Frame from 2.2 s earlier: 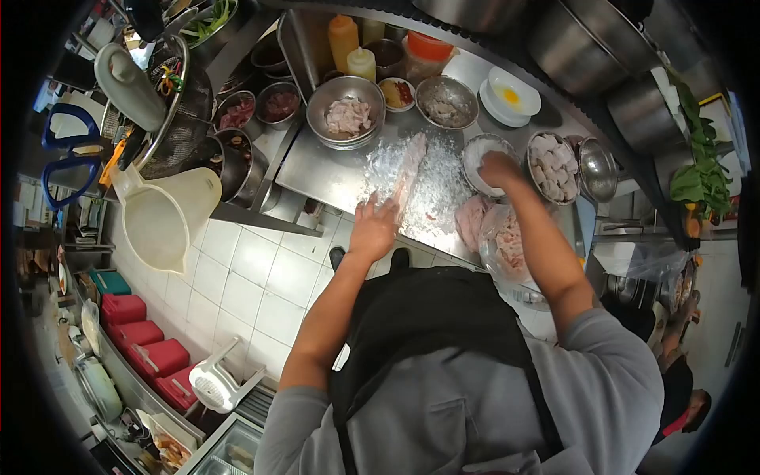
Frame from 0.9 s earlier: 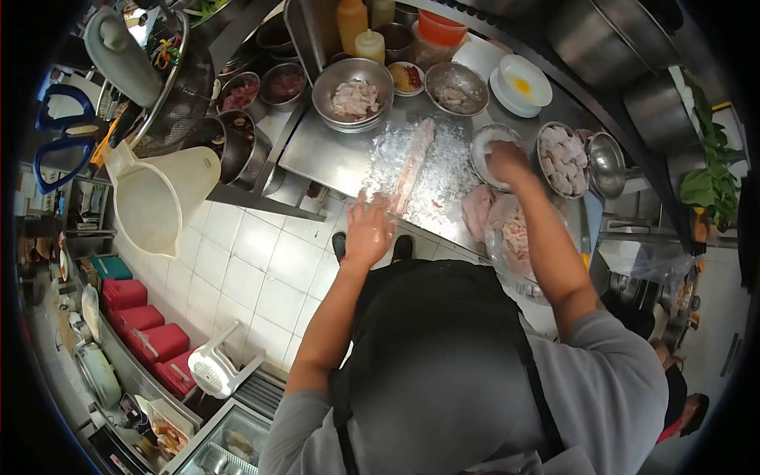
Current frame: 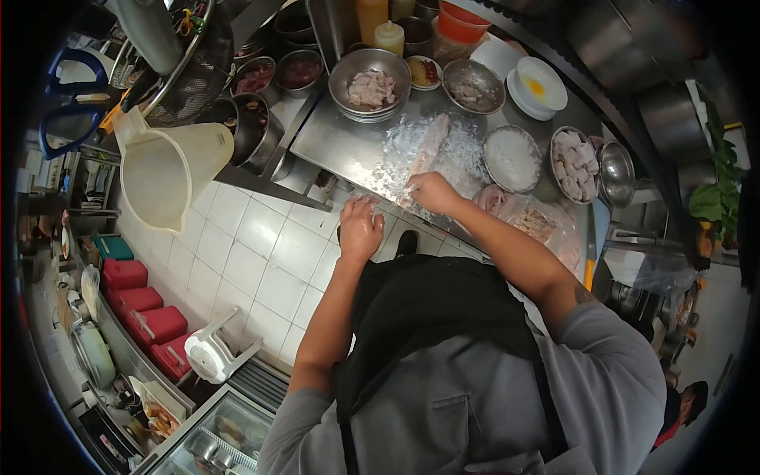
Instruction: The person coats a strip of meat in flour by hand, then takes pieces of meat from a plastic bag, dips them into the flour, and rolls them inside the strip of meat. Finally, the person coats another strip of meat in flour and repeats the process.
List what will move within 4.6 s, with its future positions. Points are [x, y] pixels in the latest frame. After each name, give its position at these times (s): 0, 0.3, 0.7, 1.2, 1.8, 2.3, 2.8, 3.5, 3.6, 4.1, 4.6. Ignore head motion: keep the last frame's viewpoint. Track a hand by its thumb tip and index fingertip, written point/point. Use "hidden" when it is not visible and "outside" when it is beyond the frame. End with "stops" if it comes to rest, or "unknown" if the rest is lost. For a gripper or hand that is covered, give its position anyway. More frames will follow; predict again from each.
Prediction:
small piece of raw meat filling: hidden hidden hidden hidden hidden [472, 88] [501, 162] [507, 155] [508, 154] [512, 149] [429, 163]
left hand: [379, 215]/[376, 200] [382, 218]/[380, 202] [418, 222]/[415, 191] [426, 197]/[424, 169] [472, 183]/[473, 164] [382, 208]/[380, 193] [388, 203]/[388, 189] [380, 213]/[380, 199] [381, 213]/[381, 199] [418, 175]/[423, 167] [422, 166]/[427, 163]
right hand: [414, 195]/[410, 188] [421, 184]/[419, 175] [433, 192]/[430, 173] [505, 168]/[505, 163] [496, 101]/[493, 98] [481, 90]/[482, 89] [506, 168]/[507, 163] [503, 165]/[502, 158] [502, 172]/[502, 161] [508, 156]/[503, 149] [437, 170]/[439, 163]

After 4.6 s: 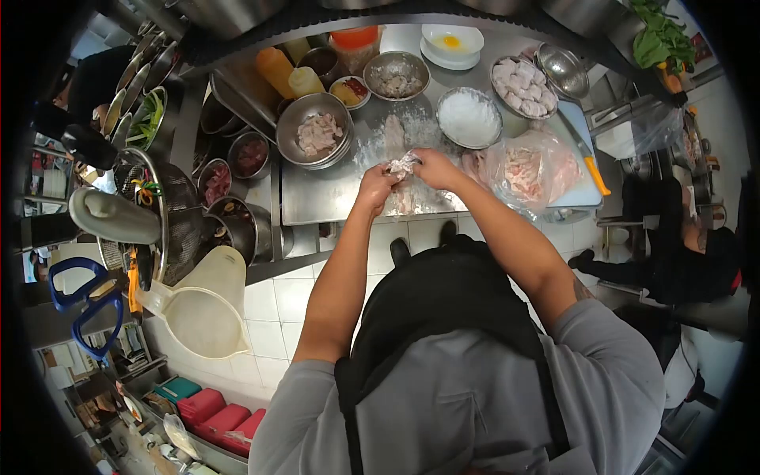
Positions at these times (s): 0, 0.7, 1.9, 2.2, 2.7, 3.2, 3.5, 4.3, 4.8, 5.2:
small piece of raw meat filling: [403, 166] [402, 199] [404, 192] [402, 191] [403, 186] [400, 188] [401, 188] [402, 189] hidden hidden
left hand: [398, 172]/[401, 166] [400, 199]/[401, 189] [399, 202]/[398, 190] [401, 191]/[397, 186] [401, 194]/[399, 187] [391, 194]/[389, 183] [395, 193]/[392, 187] [396, 183]/[395, 179] [402, 197]/[404, 180] [400, 191]/[403, 174]
right hand: [413, 168]/[411, 160] [418, 215]/[415, 207] [412, 194]/[412, 188] [415, 211]/[414, 203] [412, 183]/[411, 175] [416, 186]/[413, 178] [415, 190]/[415, 180] [414, 194]/[411, 187] [411, 178]/[409, 171] [412, 191]/[410, 179]

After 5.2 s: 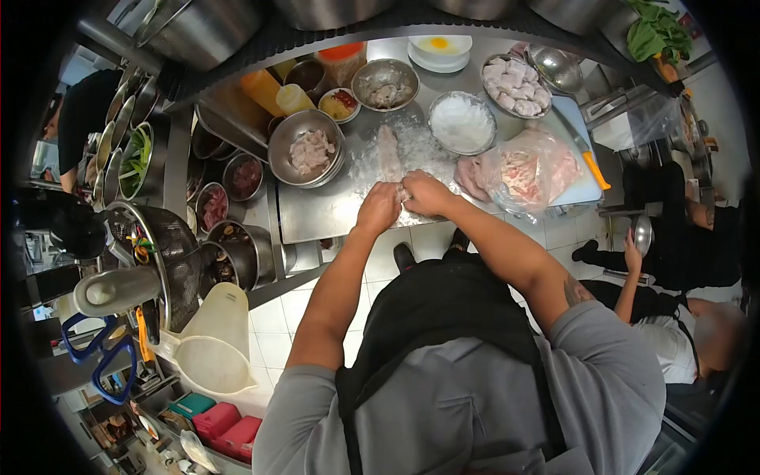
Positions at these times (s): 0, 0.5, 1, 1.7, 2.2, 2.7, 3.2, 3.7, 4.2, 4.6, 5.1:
long strip of raw meat: [389, 160] [392, 170] [392, 168] [395, 179] [390, 160] [395, 171] [401, 183] [396, 182] [398, 184] [398, 177] [395, 159]
left hand: [397, 203]/[398, 186] [399, 203]/[394, 195] [393, 199]/[396, 184] [392, 200]/[391, 183] [405, 173]/[402, 155] [451, 132]/[452, 134] [410, 146]/[409, 143] [393, 200]/[389, 179] [397, 198]/[393, 181] [396, 190]/[393, 169] [397, 172]/[389, 155]
right hand: [409, 202]/[407, 190] [411, 203]/[407, 191] [408, 191]/[409, 179] [410, 199]/[407, 185] [453, 137]/[452, 127] [474, 131]/[471, 132] [430, 149]/[426, 139] [408, 195]/[404, 177] [412, 206]/[408, 186] [405, 184]/[403, 170] [406, 160]/[403, 152]

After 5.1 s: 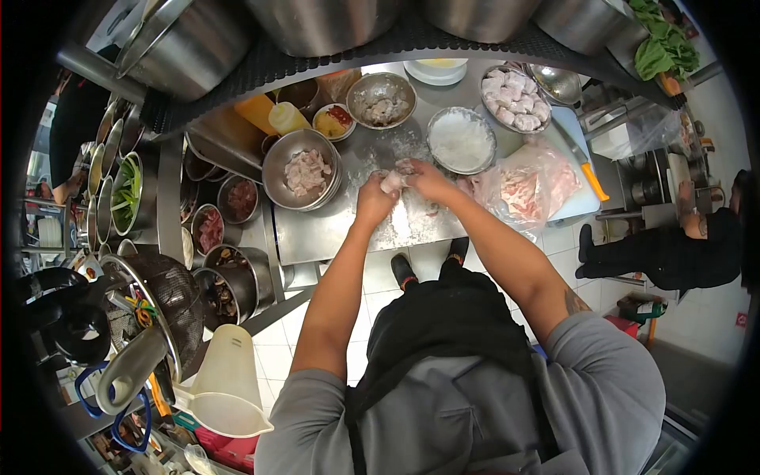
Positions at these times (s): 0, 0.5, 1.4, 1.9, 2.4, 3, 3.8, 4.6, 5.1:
long strip of raw meat: [393, 180] [400, 187] [380, 205] [382, 217] [384, 210] [397, 194] [454, 148] [449, 147] [448, 148]
left hand: [395, 193]/[386, 175] [382, 190]/[390, 177] [363, 206]/[368, 185] [370, 208]/[374, 184] [371, 208]/[376, 179] [394, 202]/[396, 185] [373, 249]/[366, 234] [357, 303]/[351, 294] [343, 287]/[342, 280]
right hand: [404, 181]/[400, 171] [416, 194]/[404, 180] [395, 200]/[388, 181] [394, 237]/[384, 202] [395, 227]/[390, 202] [414, 208]/[402, 172] [459, 155]/[449, 137] stops

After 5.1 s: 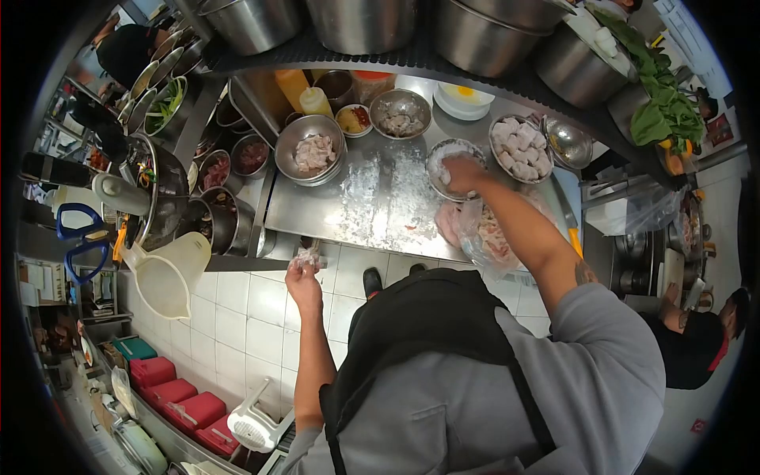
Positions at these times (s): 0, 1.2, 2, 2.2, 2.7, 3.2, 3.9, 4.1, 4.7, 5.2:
long strip of raw meat: [444, 173] [468, 155] [470, 155] [467, 155] [472, 158] [528, 156] [526, 137] [532, 141] hidden hidden
clear plastic bag of meat: [494, 235] [494, 235] [494, 235] [494, 235] [494, 235] [494, 235] [494, 235] [494, 235] [509, 234] [505, 232]
left hand: [307, 259]/[310, 253] [455, 155]/[463, 150] [453, 156]/[458, 148] [454, 157]/[461, 148] [460, 161]/[464, 152] [420, 186]/[417, 176] [360, 226]/[361, 216] [380, 218]/[377, 204] [489, 225]/[488, 212] [451, 217]/[448, 206]
right hand: [451, 185]/[444, 166] [474, 172]/[474, 139] [479, 169]/[477, 139] [480, 163]/[473, 146] [482, 166]/[475, 152] [528, 148]/[522, 143] [524, 148]/[526, 134] [529, 147]/[533, 132] [516, 223]/[509, 216] [504, 208]/[504, 208]

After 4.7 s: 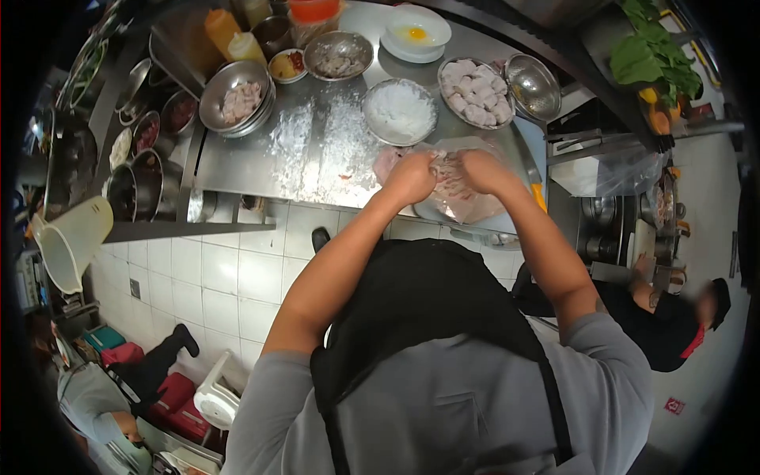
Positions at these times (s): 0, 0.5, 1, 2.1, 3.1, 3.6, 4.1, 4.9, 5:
clear plastic bag of meat: [460, 184] [454, 183] [457, 184] [454, 183] [455, 185] [459, 185] [460, 185] [475, 193] [475, 193]
left hand: [434, 171]/[433, 158] [386, 161]/[384, 150] [376, 168]/[376, 159] [377, 167]/[381, 158] [380, 170]/[383, 161] [379, 170]/[381, 163] [381, 172]/[382, 164] [454, 165]/[444, 133] [456, 158]/[445, 128]
right hand: [468, 171]/[460, 164] [454, 155]/[455, 155] [461, 155]/[462, 156] [460, 176]/[461, 169] [467, 179]/[462, 170] [463, 157]/[461, 156] [454, 162]/[461, 158] [482, 146]/[466, 141] [485, 134]/[468, 126]

